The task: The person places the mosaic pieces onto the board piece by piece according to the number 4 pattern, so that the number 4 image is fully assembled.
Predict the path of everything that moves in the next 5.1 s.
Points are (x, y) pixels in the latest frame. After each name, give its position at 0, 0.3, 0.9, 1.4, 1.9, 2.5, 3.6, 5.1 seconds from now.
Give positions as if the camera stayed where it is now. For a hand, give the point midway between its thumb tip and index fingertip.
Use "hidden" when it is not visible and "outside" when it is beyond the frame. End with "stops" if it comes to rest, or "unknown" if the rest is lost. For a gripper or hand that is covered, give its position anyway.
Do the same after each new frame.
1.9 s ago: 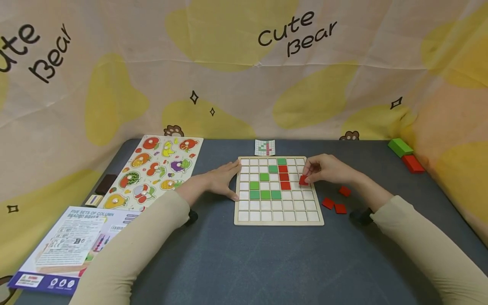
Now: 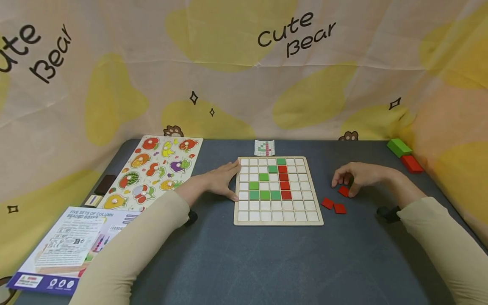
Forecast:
red square mosaic tile: (344, 191) (341, 188) (317, 180) (290, 198) (287, 205) stops
red square mosaic tile: (327, 203) (327, 203) (327, 203) (327, 203) (327, 203) (327, 203) (313, 189) (289, 215)
right hand: (340, 192) (338, 191) (315, 181) (287, 196) (287, 204) (317, 197) (311, 191) (313, 196)

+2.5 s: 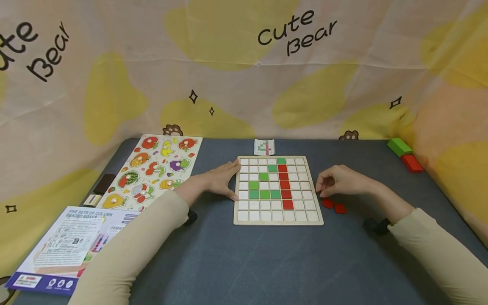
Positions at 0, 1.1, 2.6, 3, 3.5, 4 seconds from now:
red square mosaic tile: (327, 202) (313, 189) (289, 215) stops
red square mosaic tile: (340, 208) (340, 208) (340, 208) (340, 208) (336, 205) (312, 187)
right hand: (317, 196) (311, 191) (313, 196) (337, 204) (335, 207) (310, 186)

